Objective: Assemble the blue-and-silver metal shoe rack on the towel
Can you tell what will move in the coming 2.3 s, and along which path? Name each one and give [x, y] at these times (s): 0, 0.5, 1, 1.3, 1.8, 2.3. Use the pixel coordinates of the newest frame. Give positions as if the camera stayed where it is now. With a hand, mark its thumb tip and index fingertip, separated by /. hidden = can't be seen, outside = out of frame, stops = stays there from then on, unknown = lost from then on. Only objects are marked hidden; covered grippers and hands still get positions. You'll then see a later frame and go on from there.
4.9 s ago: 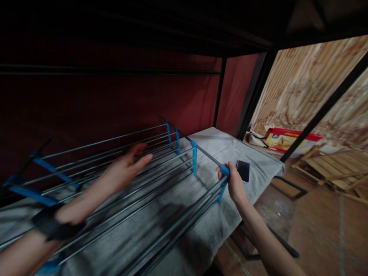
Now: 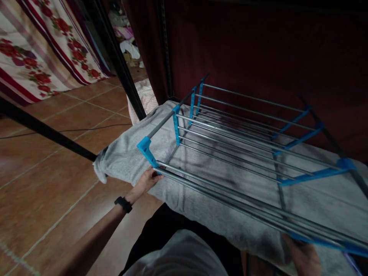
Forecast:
left hand: [164, 175]/[163, 174] [164, 175]/[160, 178] [159, 175]/[156, 164] [161, 172]/[157, 158] [160, 167]/[157, 154] [159, 163]/[153, 147]

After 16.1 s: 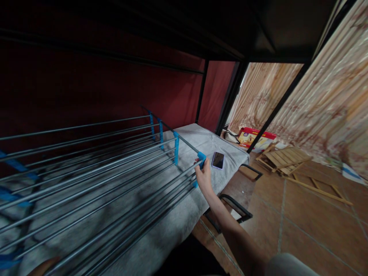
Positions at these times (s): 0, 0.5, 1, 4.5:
blue-and-silver metal shoe rack: [118, 172] [118, 185] [109, 191] [101, 191]
right hand: [198, 165]/[198, 161] [197, 164]/[199, 161] [197, 165]/[199, 159] [113, 235]/[101, 232]

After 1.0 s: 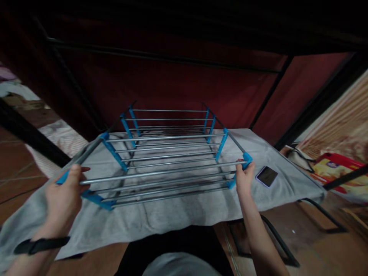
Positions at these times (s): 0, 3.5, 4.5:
blue-and-silver metal shoe rack: [170, 153] [169, 149] [161, 153]
right hand: [239, 163]/[243, 160] [168, 178]/[163, 172] [168, 177]/[163, 172]

